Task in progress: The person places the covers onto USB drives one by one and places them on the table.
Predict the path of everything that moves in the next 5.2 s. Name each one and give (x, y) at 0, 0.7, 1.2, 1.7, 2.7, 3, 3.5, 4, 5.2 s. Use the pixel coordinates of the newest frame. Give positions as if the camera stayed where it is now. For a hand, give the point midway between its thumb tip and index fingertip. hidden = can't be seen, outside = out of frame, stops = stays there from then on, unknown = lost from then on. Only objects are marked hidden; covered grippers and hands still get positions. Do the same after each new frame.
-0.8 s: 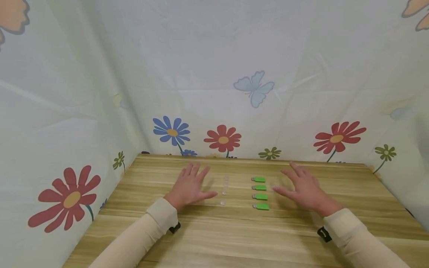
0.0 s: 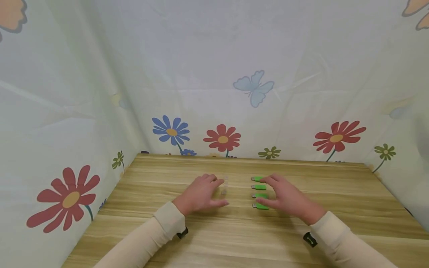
green USB drive: (261, 206) (261, 206) (261, 206) (260, 206) (258, 207) (258, 206) (260, 204) (259, 202) (256, 199)
clear plastic USB cap: hidden hidden hidden hidden hidden hidden hidden (223, 200) (237, 198)
left hand: (229, 190) (228, 201) (226, 203) (224, 201) (221, 202) (220, 201) (222, 200) (225, 199) (239, 197)
right hand: (260, 190) (259, 204) (262, 205) (264, 206) (265, 207) (265, 207) (265, 205) (263, 204) (259, 200)

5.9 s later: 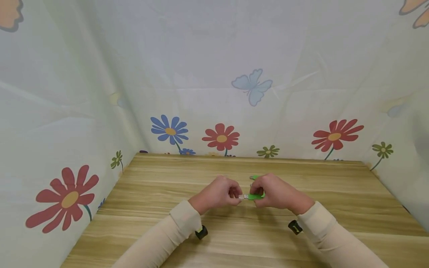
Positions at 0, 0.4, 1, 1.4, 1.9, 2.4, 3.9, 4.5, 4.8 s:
green USB drive: (253, 197) (252, 197) (251, 198) (251, 198) (250, 197) (249, 196) (244, 202) stops

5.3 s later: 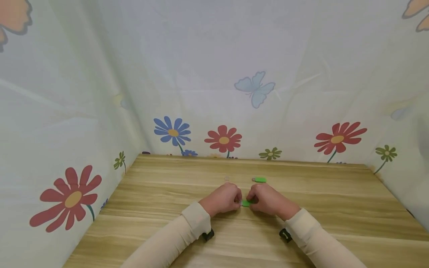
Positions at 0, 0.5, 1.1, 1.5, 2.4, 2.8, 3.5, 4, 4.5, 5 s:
clear plastic USB cap: hidden hidden hidden hidden hidden hidden hidden (223, 191) (228, 191) (232, 193)
left hand: (241, 202) (236, 191) (227, 190) (225, 192) (224, 191) (225, 192) (224, 193) (226, 190) (231, 191) (236, 193)
right hand: (251, 202) (256, 192) (260, 194) (260, 196) (263, 196) (264, 197) (263, 197) (261, 196) (258, 194) (255, 195)

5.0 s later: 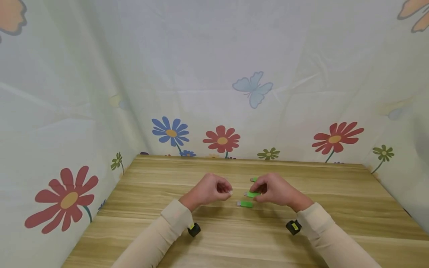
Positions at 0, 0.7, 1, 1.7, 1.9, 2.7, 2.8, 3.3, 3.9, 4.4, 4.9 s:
green USB drive: (252, 194) (250, 196) (249, 197) (247, 197) (247, 197) (248, 197) (248, 197) (246, 197) (246, 197) (245, 193) (244, 190)
clear plastic USB cap: (231, 193) (234, 194) (236, 195) (237, 196) (237, 196) (238, 196) (238, 196) (239, 197) (238, 196) (237, 193) (239, 190)
left hand: (234, 193) (237, 194) (238, 195) (239, 197) (240, 197) (240, 197) (241, 197) (241, 198) (242, 197) (241, 193) (241, 190)
right hand: (254, 195) (250, 197) (249, 197) (248, 198) (248, 198) (249, 198) (249, 198) (247, 198) (246, 199) (245, 194) (246, 190)

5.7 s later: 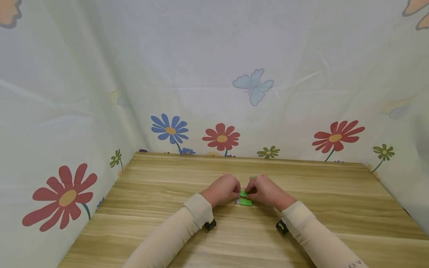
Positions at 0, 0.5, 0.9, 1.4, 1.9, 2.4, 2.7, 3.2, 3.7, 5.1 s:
left hand: (242, 194) (241, 194) (241, 194) (241, 194) (241, 194) (240, 193) (240, 194) (240, 193) (239, 192) (224, 181)
right hand: (248, 194) (248, 194) (248, 194) (248, 194) (248, 194) (249, 193) (249, 193) (248, 193) (251, 190) (260, 186)

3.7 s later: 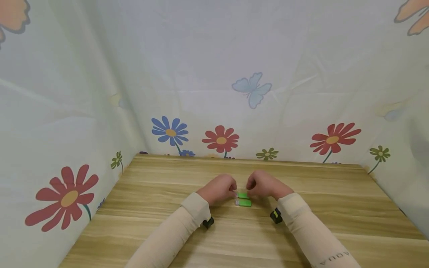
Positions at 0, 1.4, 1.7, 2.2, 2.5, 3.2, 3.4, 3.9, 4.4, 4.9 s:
left hand: (238, 193) (223, 182) (223, 182) (223, 182) (223, 181) (223, 182) (223, 182) (222, 183) (224, 183) (226, 182)
right hand: (250, 191) (259, 187) (258, 186) (259, 187) (258, 188) (260, 188) (260, 188) (261, 188) (260, 187) (257, 185)

